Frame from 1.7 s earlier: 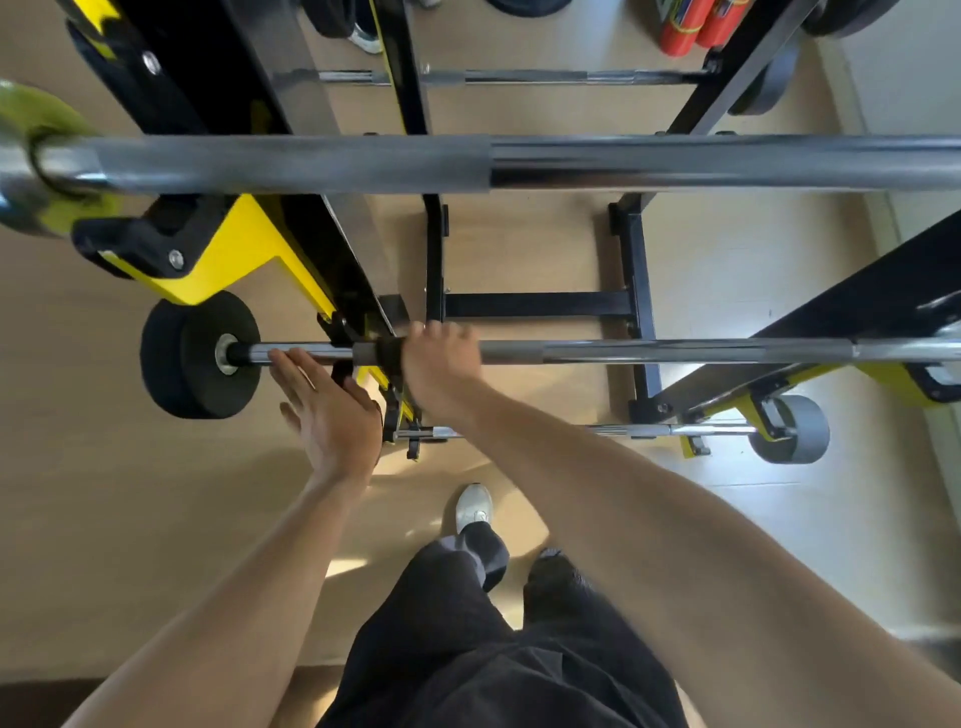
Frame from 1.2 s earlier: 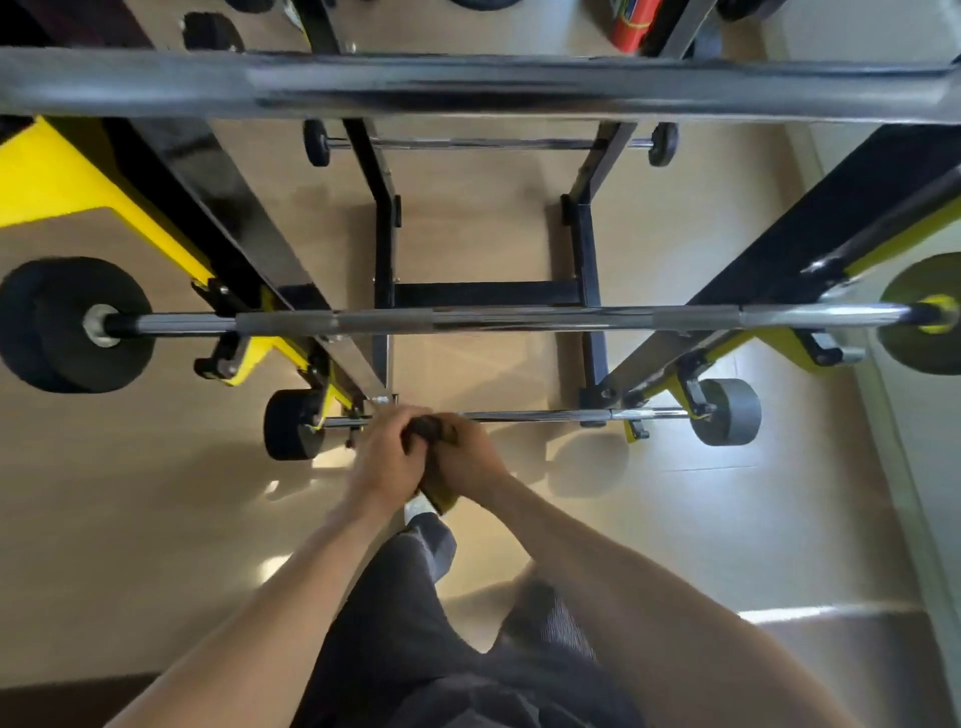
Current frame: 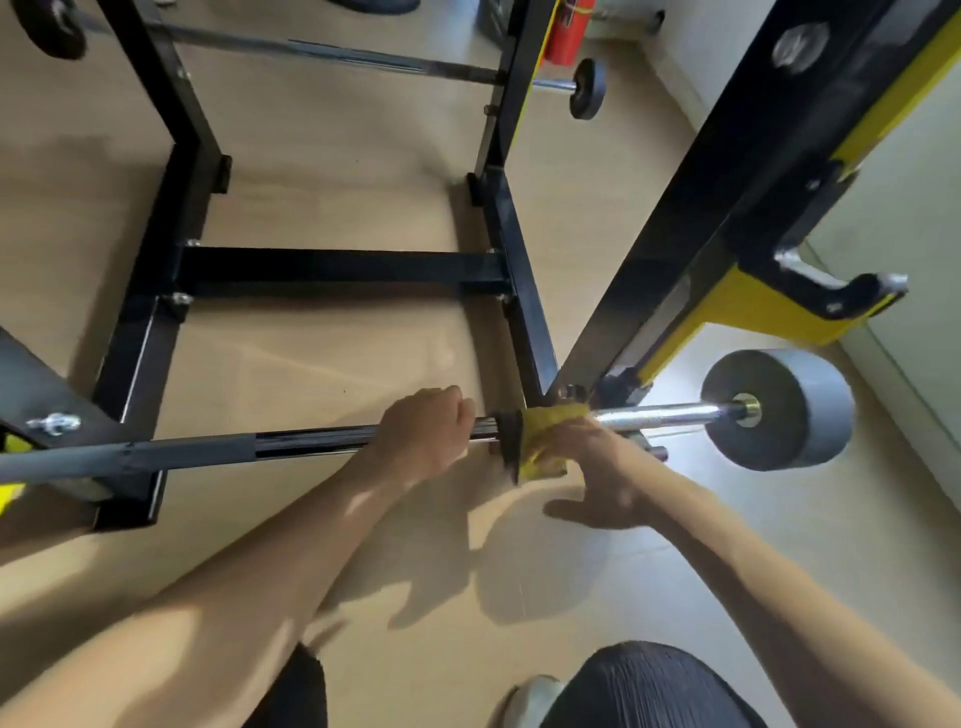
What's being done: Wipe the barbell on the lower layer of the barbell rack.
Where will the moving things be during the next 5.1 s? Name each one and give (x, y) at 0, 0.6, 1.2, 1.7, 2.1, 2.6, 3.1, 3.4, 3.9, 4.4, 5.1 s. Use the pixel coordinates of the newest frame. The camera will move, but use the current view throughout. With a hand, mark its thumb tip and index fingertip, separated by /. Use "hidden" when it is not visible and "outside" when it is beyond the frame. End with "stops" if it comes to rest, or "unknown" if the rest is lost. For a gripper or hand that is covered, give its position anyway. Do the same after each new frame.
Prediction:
yellow and gray rag: (538, 440) (485, 431) (479, 437) (555, 423) (484, 432) (568, 435) (575, 415) (510, 423) (495, 414) (523, 417) (479, 445)
left hand: (464, 396)/(453, 416) (461, 414)/(443, 432) (466, 413)/(448, 427) (463, 419)/(445, 427) (465, 416)/(448, 433) (466, 419)/(445, 435) (468, 419)/(447, 433) (468, 420)/(449, 435) (468, 420)/(447, 433) (468, 422)/(449, 431) (459, 430)/(458, 431)
right hand: (548, 494)/(535, 455) (478, 440)/(490, 431) (468, 437)/(474, 425) (565, 429)/(568, 410) (483, 439)/(486, 418) (572, 484)/(580, 424) (618, 395)/(589, 405) (556, 395)/(521, 413) (527, 397)/(491, 400) (547, 397)/(510, 405) (503, 413)/(485, 429)

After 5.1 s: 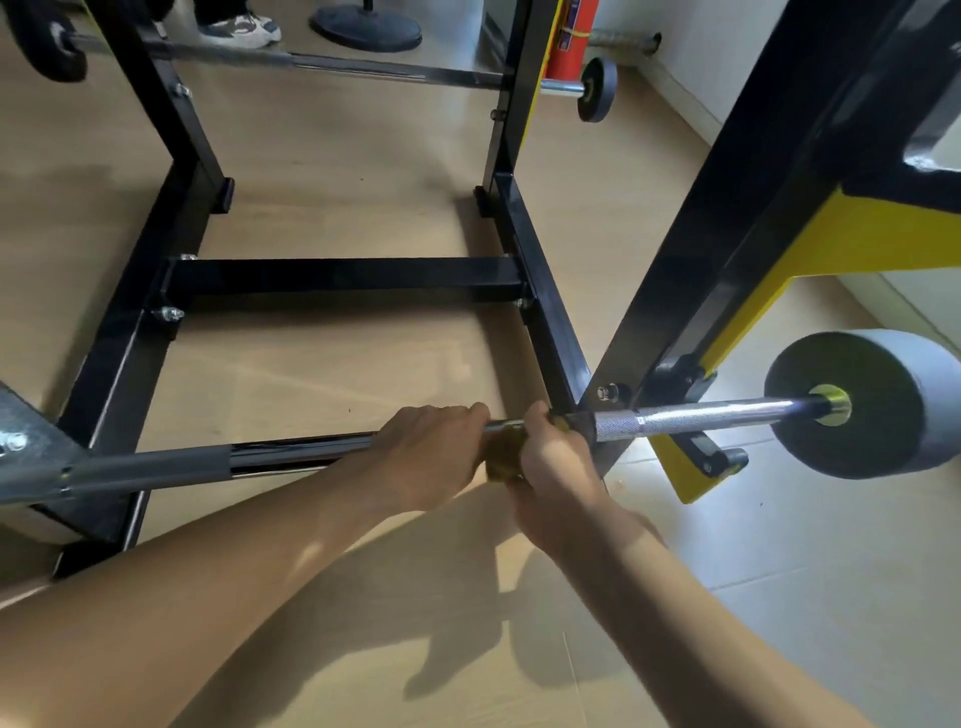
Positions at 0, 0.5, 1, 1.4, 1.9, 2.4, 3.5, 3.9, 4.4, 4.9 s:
yellow and gray rag: (509, 449) (349, 377) outside (66, 504) (123, 487) outside (50, 506) (144, 483) outside outside
left hand: (482, 432)/(480, 433) (226, 351)/(243, 355) outside outside outside outside outside outside outside outside
right hand: (537, 406)/(516, 429) (298, 418)/(315, 420) outside outside/(44, 473) (85, 508)/(122, 478) outside outside/(1, 484) (135, 497)/(145, 475) outside/(8, 475) outside

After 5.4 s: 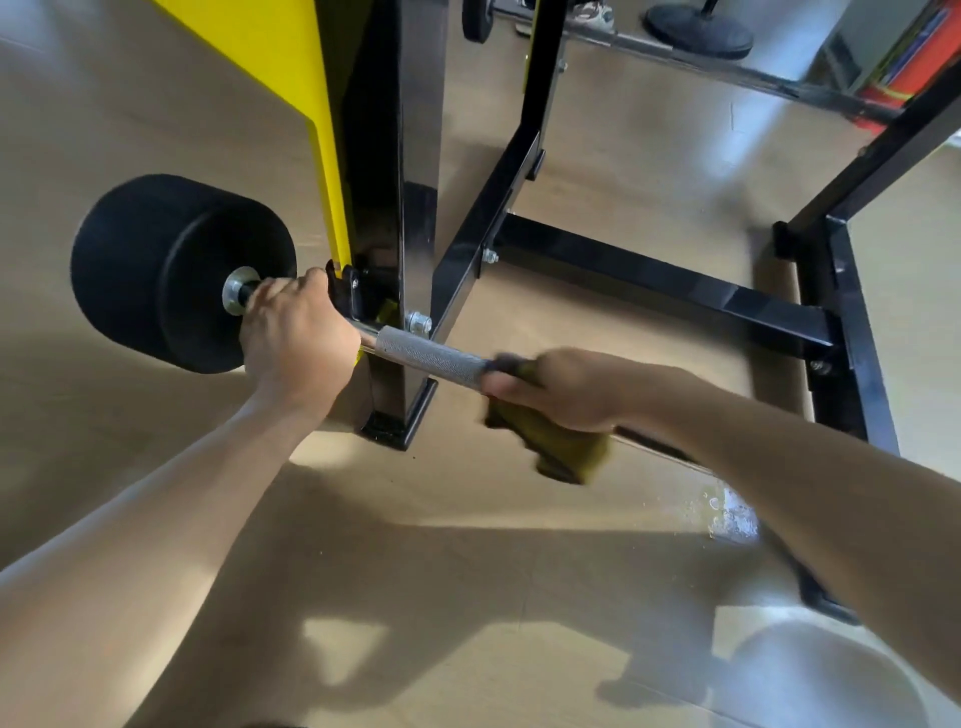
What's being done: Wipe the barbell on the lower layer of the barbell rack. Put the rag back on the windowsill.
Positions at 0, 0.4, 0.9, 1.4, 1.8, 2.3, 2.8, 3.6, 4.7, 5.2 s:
yellow and gray rag: (544, 426) (415, 361) (385, 337) (503, 404) (426, 330) (927, 564) hidden hidden hidden hidden
left hand: (318, 317)/(317, 303) (307, 312)/(314, 312) (310, 316)/(314, 316) (314, 309)/(317, 312) (340, 348)/(329, 287) (871, 322)/(732, 375) unknown
right hand: (478, 378)/(511, 401) (445, 387)/(409, 315) (400, 349)/(397, 299) (442, 370)/(482, 397) (426, 391)/(390, 332) (851, 216)/(708, 400) unknown

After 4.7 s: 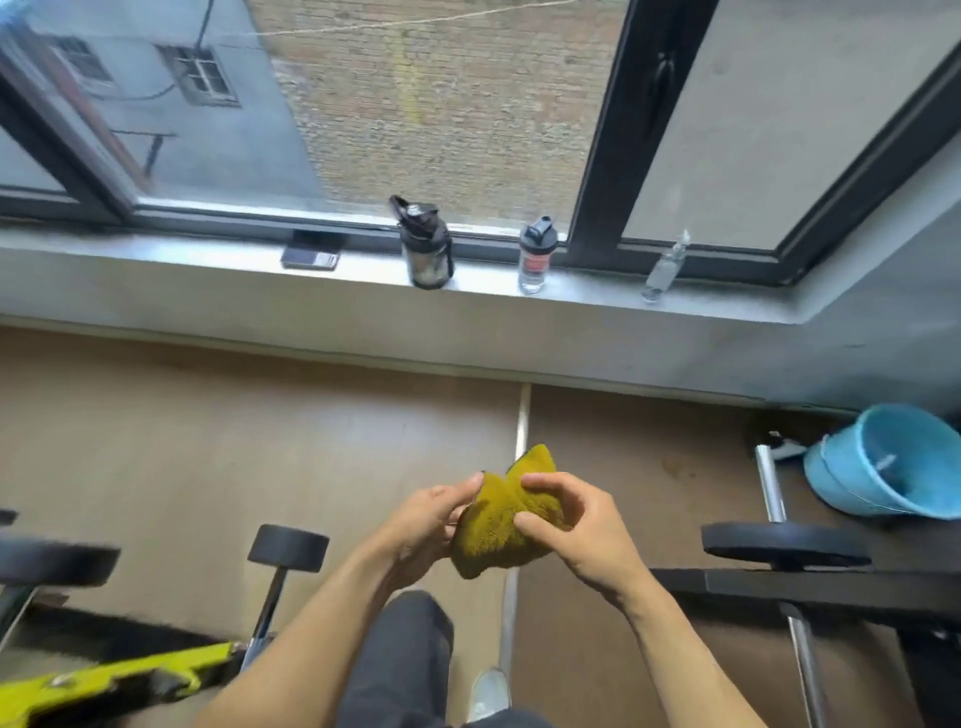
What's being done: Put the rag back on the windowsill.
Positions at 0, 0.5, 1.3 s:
yellow and gray rag: (503, 515) (579, 331) (611, 264)
left hand: (491, 487)/(487, 508) (552, 330)/(571, 316) (604, 265)/(593, 258)
right hand: (520, 524)/(522, 486) (573, 356)/(589, 321) (620, 272)/(616, 267)

